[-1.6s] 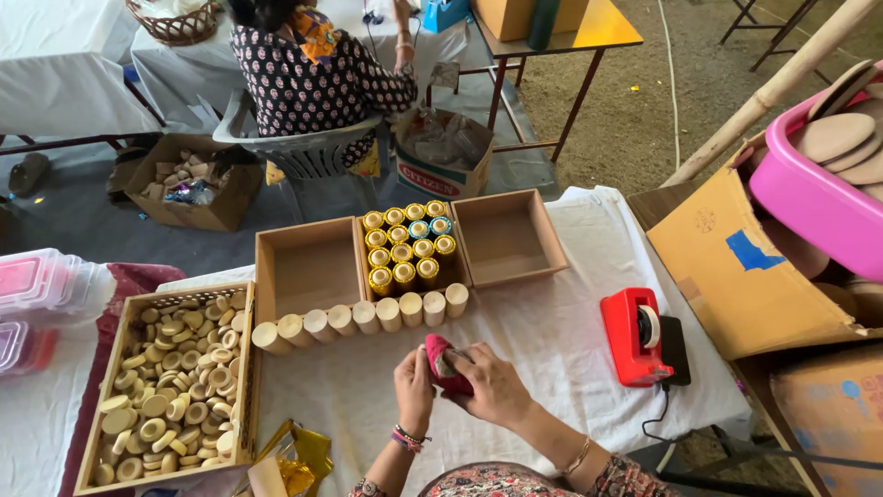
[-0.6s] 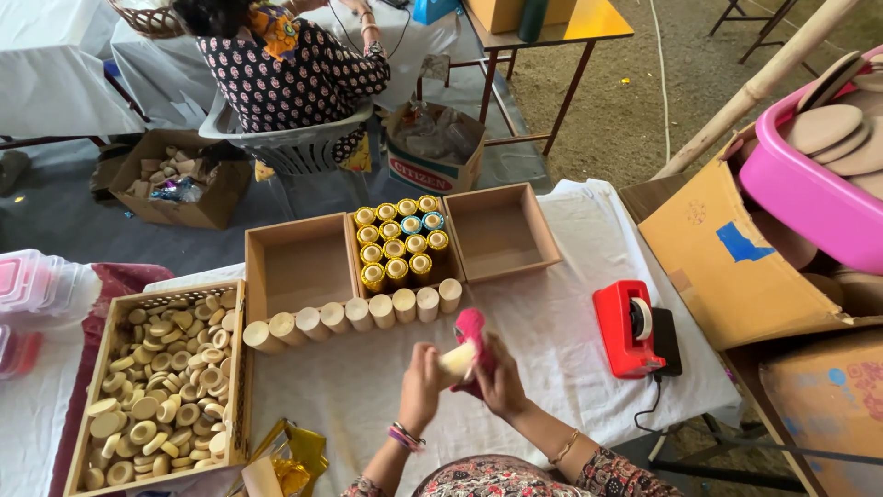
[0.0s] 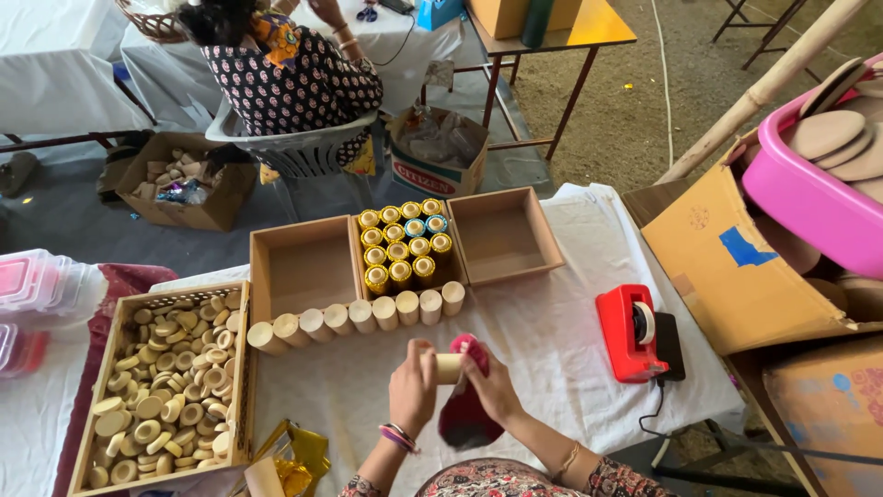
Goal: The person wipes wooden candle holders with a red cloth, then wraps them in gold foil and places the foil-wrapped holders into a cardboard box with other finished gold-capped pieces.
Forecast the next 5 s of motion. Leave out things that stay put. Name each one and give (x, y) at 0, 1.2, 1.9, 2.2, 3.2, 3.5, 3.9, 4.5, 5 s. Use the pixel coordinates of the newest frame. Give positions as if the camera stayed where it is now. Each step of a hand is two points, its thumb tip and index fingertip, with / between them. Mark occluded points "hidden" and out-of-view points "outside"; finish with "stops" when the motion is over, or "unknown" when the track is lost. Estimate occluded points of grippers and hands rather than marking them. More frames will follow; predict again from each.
red cloth: (469, 402) (447, 363) (470, 390) (474, 380) (466, 365) (470, 377) (475, 379) (475, 377) (474, 366)
wooden cylindrical candle holder: (447, 369) (418, 359) (449, 393) (453, 361) (438, 371) (438, 364) (444, 360) (442, 362) (436, 363)
left hand: (430, 353)/(430, 350) (413, 345)/(403, 331) (452, 373)/(453, 356) (446, 378)/(442, 361) (418, 364)/(428, 367) (439, 372)/(425, 354) (445, 377)/(433, 351) (447, 372)/(435, 351) (434, 370)/(427, 359)
right hand: (463, 360)/(456, 358) (453, 379)/(451, 382) (459, 363)/(456, 355) (474, 343)/(467, 348) (452, 386)/(464, 362) (462, 363)/(473, 346) (469, 354)/(474, 343) (470, 351)/(471, 346) (461, 360)/(466, 349)

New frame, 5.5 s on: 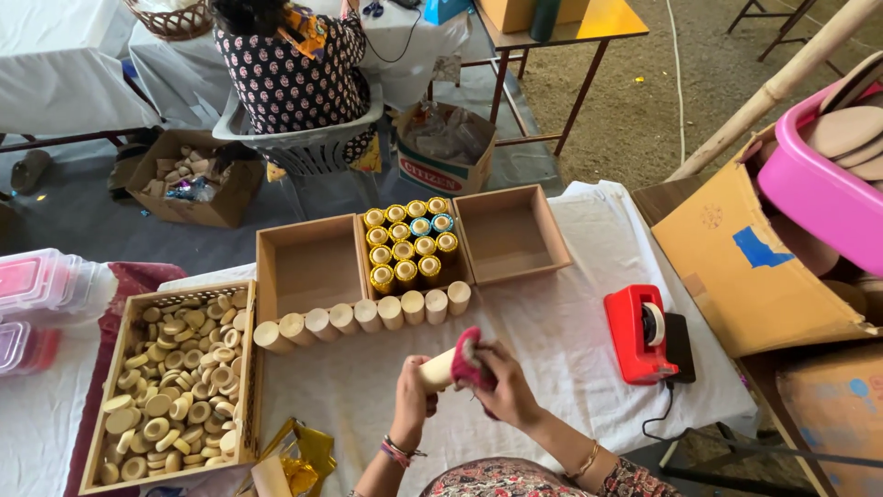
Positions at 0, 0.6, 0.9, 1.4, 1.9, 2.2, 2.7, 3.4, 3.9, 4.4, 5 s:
red cloth: (470, 363) (472, 362) (485, 369) (466, 349) (497, 424) (510, 414) (499, 396) (478, 371) (494, 354) (514, 393) (496, 330)
wooden cylindrical candle holder: (441, 369) (440, 368) (464, 375) (450, 362) (473, 382) (480, 357) (479, 358) (456, 374) (478, 368) (451, 371) (485, 310)
left hand: (412, 361)/(431, 366) (421, 368)/(435, 369) (454, 373)/(467, 377) (451, 340)/(438, 343) (467, 359)/(462, 356) (515, 431)/(529, 407) outside/(567, 495) (437, 341)/(439, 350) (484, 372)/(466, 358) (435, 355)/(442, 369) (419, 402)/(412, 395)
right hand: (458, 381)/(466, 354) (464, 378)/(469, 352) (480, 347)/(476, 341) (463, 374)/(464, 337) (469, 418)/(456, 390) (476, 384)/(472, 368) (471, 372)/(470, 350) (463, 403)/(452, 358) (499, 342)/(490, 339) (491, 376)/(497, 350) (482, 317)/(490, 291)

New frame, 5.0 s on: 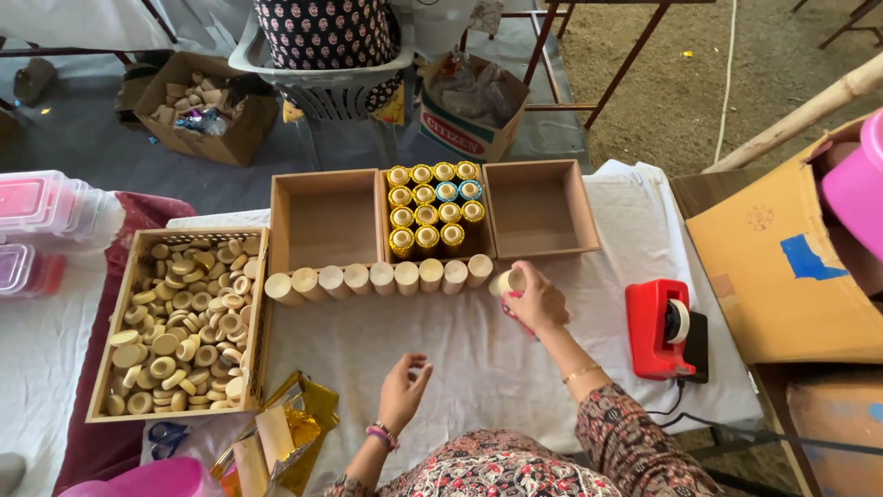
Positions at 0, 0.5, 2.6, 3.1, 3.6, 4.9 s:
red cloth: (516, 306) (515, 301) (501, 352) (501, 351) (497, 346) (508, 341)
wooden cylindrical candle holder: (508, 284) (509, 268) (499, 265) stops
left hand: (429, 367)/(422, 359) (404, 378)/(397, 369) unknown
right hand: (503, 291)/(515, 266) (499, 283)/(513, 245) (508, 380)/(502, 349) (509, 380)/(503, 345) (509, 369)/(501, 341) (517, 337)/(495, 339)

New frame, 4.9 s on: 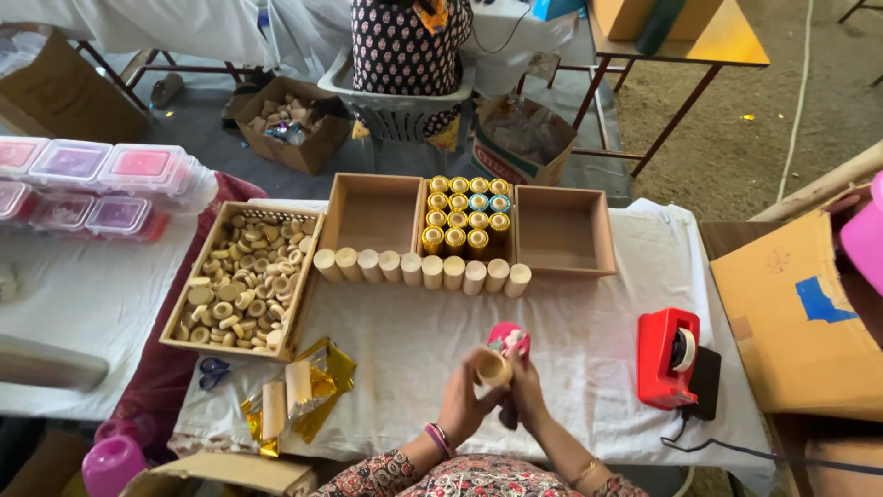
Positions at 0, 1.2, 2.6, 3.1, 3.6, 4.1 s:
red cloth: (509, 352) (501, 374) (504, 367) (493, 347) (487, 357) (488, 349)
wooden cylindrical candle holder: (493, 370) (476, 355) (467, 352) (468, 347) (459, 350) (458, 347)
left hand: (505, 393)/(492, 356) (470, 374)/(470, 352) (461, 351)/(460, 345) (448, 334)/(463, 357) (435, 335)/(450, 341) (435, 338)/(447, 347)
right hand: (518, 348)/(498, 350) (497, 342)/(494, 345) (490, 361)/(497, 353) (478, 354)/(487, 339) (475, 362)/(484, 349) (473, 354)/(485, 340)

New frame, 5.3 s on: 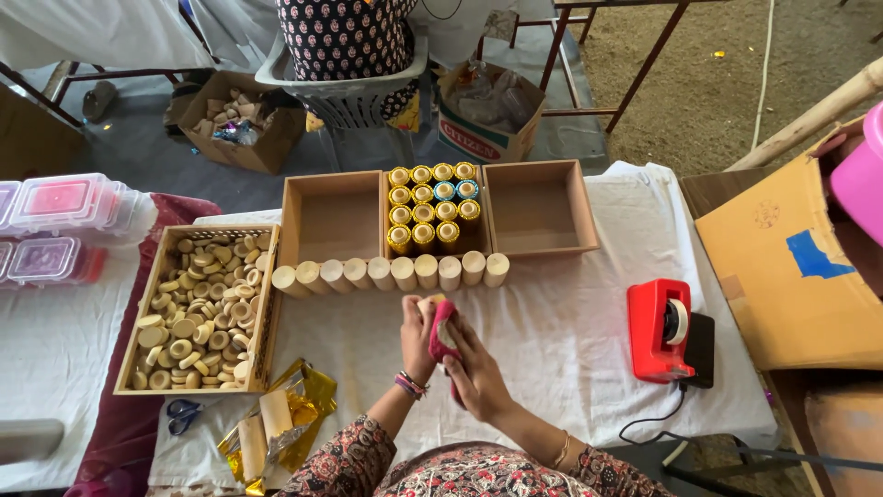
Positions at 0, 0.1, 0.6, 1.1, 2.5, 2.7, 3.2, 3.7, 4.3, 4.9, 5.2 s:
red cloth: (444, 338) (457, 324) (449, 355) (453, 345) (460, 358) (467, 353) (460, 355) (497, 377) (483, 368) (472, 377) (473, 369)
wooden cylindrical candle holder: (429, 315) (443, 331) hidden hidden hidden hidden hidden (459, 348) (449, 341) stops
left hand: (426, 302)/(424, 300) (437, 309)/(434, 312) (432, 311)/(439, 327) (434, 308)/(435, 325) (430, 325)/(441, 353) (429, 327)/(438, 347) (434, 328)/(438, 334) (449, 332)/(453, 313) (450, 334)/(447, 325) (442, 333)/(449, 320) (454, 332)/(445, 321)
right hand: (447, 355)/(449, 319) (450, 340)/(456, 307) (443, 382)/(445, 331) (457, 376)/(448, 322) (457, 382)/(460, 344) (464, 381)/(461, 339) (461, 382)/(456, 337) (480, 370)/(456, 343) (465, 378)/(462, 336) (454, 339)/(452, 328) (465, 338)/(466, 308)

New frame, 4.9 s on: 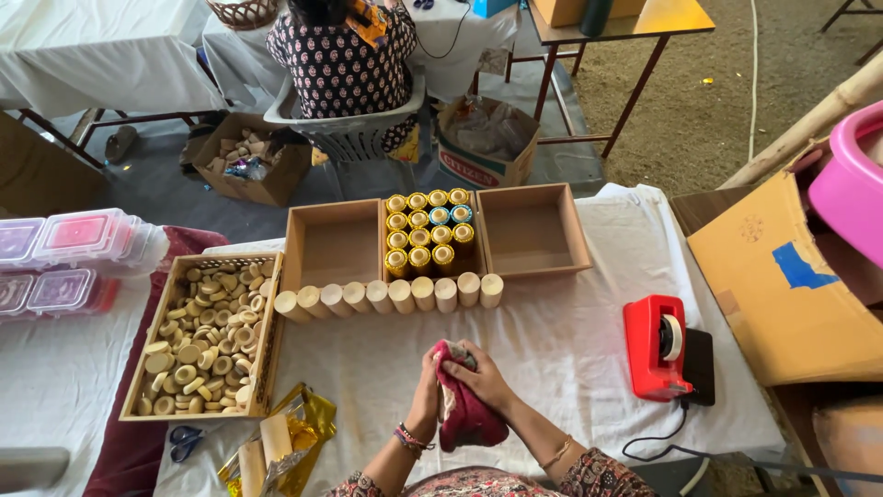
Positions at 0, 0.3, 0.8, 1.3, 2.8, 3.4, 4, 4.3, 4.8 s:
red cloth: (465, 400) (466, 392) (463, 401) (464, 390) (472, 383) (479, 379) (472, 375) (448, 386) (452, 370)
wooden cylindrical candle holder: (439, 362) (438, 361) (432, 363) (425, 365) (442, 366) (453, 357) (446, 357) (421, 370) (423, 369)
left hand: (435, 357)/(443, 345) (447, 356)/(438, 345) (429, 345)/(431, 355) (419, 344)/(420, 343) (446, 386)/(439, 362) (447, 375)/(437, 348) (452, 378)/(443, 357) (397, 358)/(415, 366) (399, 366)/(416, 370)
right hand: (447, 363)/(445, 352) (456, 361)/(458, 332) (450, 410)/(441, 351) (452, 410)/(436, 355) (463, 344)/(461, 347) (480, 335)/(481, 342) (465, 334)/(464, 336) (440, 373)/(446, 359) (440, 382)/(455, 359)

